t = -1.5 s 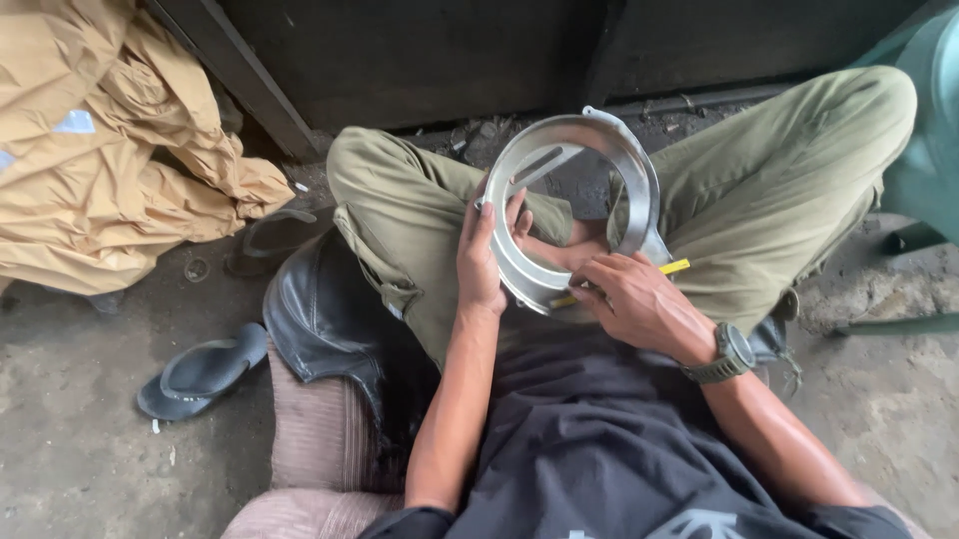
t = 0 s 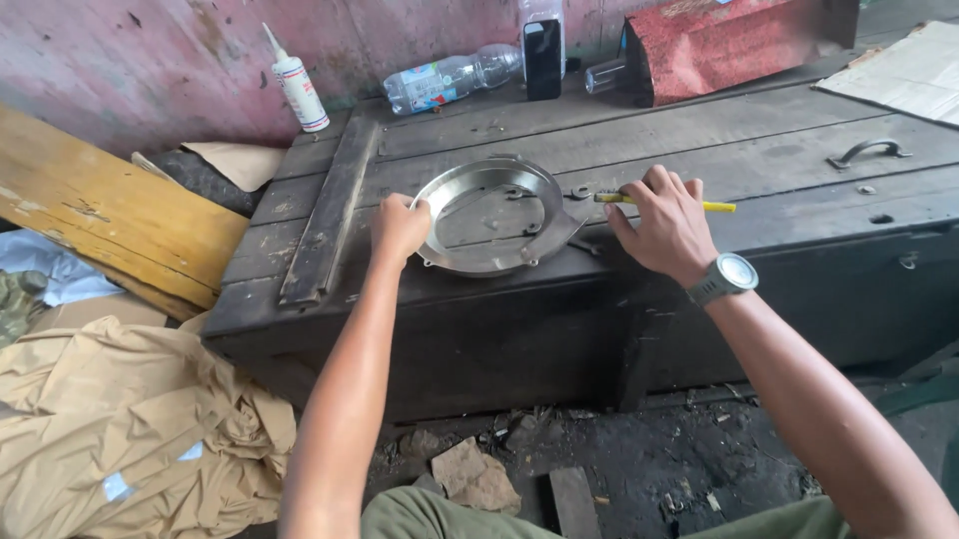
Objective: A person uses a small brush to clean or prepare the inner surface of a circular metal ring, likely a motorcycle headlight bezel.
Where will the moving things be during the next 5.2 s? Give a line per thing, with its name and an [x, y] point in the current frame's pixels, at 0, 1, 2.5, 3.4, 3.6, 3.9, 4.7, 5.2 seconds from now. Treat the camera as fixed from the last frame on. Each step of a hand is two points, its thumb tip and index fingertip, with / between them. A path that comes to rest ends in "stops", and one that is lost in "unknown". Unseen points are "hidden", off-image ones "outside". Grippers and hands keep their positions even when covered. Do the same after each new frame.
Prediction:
circular metal ring housing: [491, 217] [491, 232] [465, 269] outside outside outside outside outside
small yellow-handled brush: [665, 202] [676, 214] [676, 286] [755, 416] [727, 421] [682, 413] outside outside
left hand: [424, 207]/[420, 210] [523, 103]/[543, 65] [375, 219]/[374, 219] outside outside outside outside outside
right hand: [611, 212]/[624, 196] [626, 231]/[638, 188] [639, 285]/[638, 258] [673, 434]/[695, 413] [659, 443]/[672, 429] [607, 450]/[620, 417] outside outside

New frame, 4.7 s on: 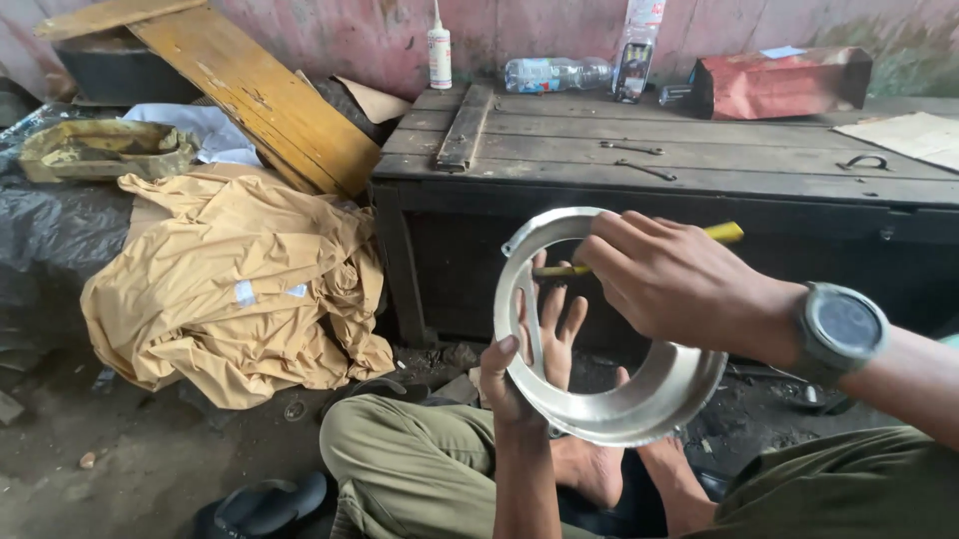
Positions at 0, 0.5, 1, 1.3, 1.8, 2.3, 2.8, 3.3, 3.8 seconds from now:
circular metal ring housing: [608, 326] [709, 393] [708, 393] [718, 348] [730, 405] [731, 415] [736, 414] [729, 407] [728, 412]
small yellow-handled brush: [638, 252] [727, 270] [724, 259] [738, 239] [746, 294] [750, 285] [744, 298] [727, 305] [749, 283]
left hand: [516, 341]/[517, 262] [619, 355]/[629, 286] [602, 367]/[624, 294] [611, 320]/[634, 253] [628, 373]/[654, 305] [628, 376]/[658, 308] [623, 377]/[649, 304] [624, 375]/[654, 307] [610, 380]/[637, 302]
right hand: [606, 271]/[599, 265] [669, 302]/[666, 284] [660, 300]/[656, 289] [680, 252]/[657, 254] [699, 316]/[676, 315] [694, 307]/[691, 311] [704, 319]/[681, 322] [682, 331]/[660, 330] [692, 313]/[683, 309]

